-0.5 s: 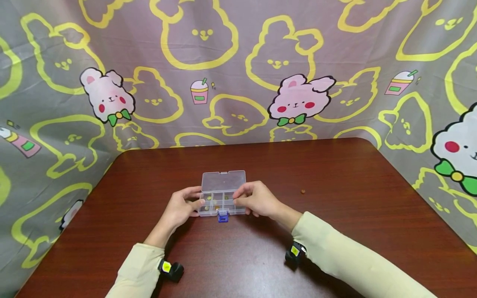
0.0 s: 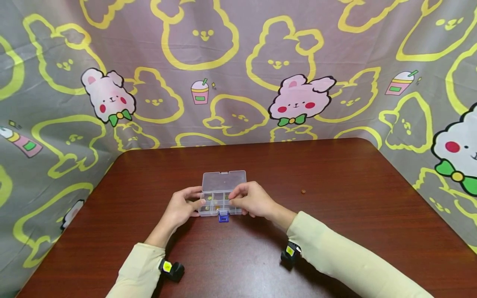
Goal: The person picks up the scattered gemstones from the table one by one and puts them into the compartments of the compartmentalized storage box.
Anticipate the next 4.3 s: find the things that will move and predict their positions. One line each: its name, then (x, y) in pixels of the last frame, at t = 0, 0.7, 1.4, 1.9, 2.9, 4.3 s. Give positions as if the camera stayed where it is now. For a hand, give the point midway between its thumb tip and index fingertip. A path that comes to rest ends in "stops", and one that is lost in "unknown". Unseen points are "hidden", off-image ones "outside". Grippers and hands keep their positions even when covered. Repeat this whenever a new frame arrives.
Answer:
right hand: (229, 203) (233, 201) (271, 197) (295, 198) (305, 193) (305, 193)

